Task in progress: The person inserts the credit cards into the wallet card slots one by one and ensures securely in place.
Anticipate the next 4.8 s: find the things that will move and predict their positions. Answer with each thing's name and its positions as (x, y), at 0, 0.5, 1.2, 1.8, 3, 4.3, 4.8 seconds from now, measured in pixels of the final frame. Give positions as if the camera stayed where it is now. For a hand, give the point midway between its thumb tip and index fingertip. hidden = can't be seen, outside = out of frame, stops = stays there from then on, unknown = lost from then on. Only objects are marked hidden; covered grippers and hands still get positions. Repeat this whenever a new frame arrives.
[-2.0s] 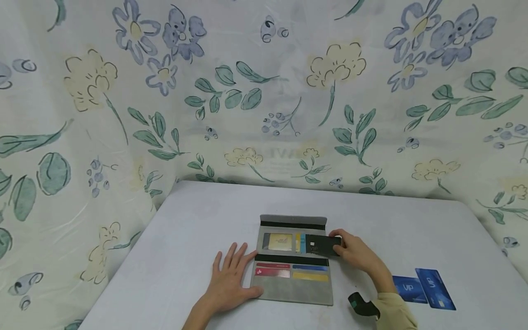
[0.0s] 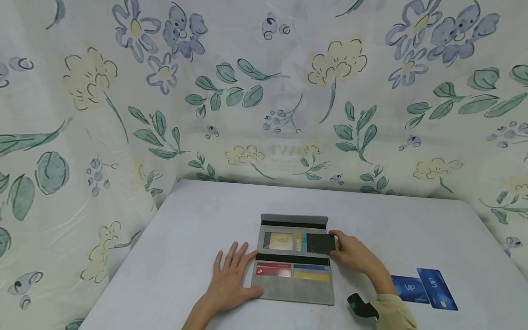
black credit card: (320, 244) (317, 242) (315, 241) (311, 240) stops
right hand: (316, 242) (309, 240) (305, 240) (299, 238) (297, 242) (344, 263) (375, 274)

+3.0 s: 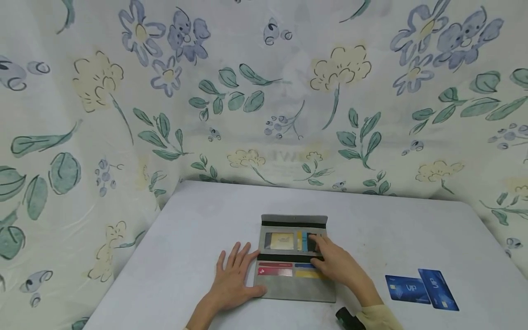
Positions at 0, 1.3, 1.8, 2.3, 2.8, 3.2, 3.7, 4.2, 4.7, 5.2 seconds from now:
blue VIP card: (408, 289) (408, 289) (408, 289) (406, 297) (405, 304) (405, 303) (408, 303) (407, 303) (404, 303) (387, 295)
right hand: (295, 247) (343, 270) (375, 284) unknown

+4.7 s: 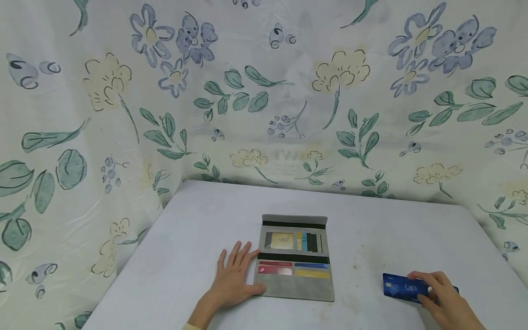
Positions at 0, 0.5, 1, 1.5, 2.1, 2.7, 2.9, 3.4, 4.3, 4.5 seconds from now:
blue VIP card: (405, 288) (390, 279) (376, 266) (363, 248) (346, 244) (339, 237) (336, 239) (334, 239) (331, 245) (331, 244)
right hand: (396, 284) (382, 275) (369, 262) (355, 245) (340, 240) (333, 235) (330, 236) (327, 239) (323, 243) (322, 243)

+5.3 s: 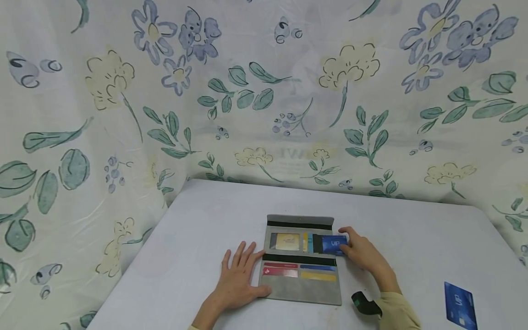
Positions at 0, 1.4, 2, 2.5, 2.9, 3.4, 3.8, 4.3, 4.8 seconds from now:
blue VIP card: (334, 245) (330, 243) (328, 240) (325, 239) (325, 239) (323, 239) (324, 241) stops
right hand: (325, 238) (320, 240) (316, 238) (313, 238) (312, 238) (309, 238) (308, 238) (307, 241) (315, 239)

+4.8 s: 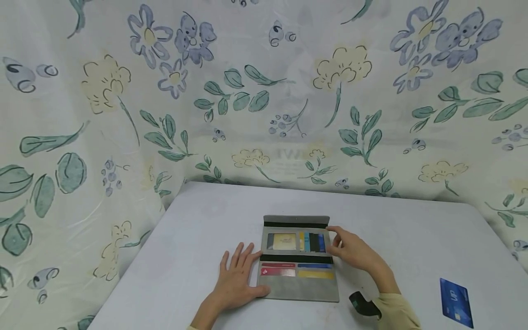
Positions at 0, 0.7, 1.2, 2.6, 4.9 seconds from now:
right hand: (312, 238) (336, 258) (368, 272) unknown

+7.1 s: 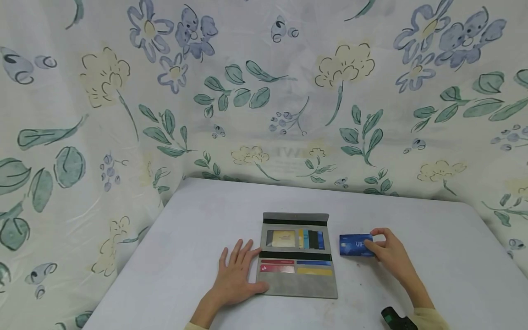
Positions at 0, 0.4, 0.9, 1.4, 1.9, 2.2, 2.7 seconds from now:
blue VIP card: (356, 245) (347, 239) (341, 236) (339, 238) stops
right hand: (353, 236) (344, 231) (339, 229) (337, 231) stops

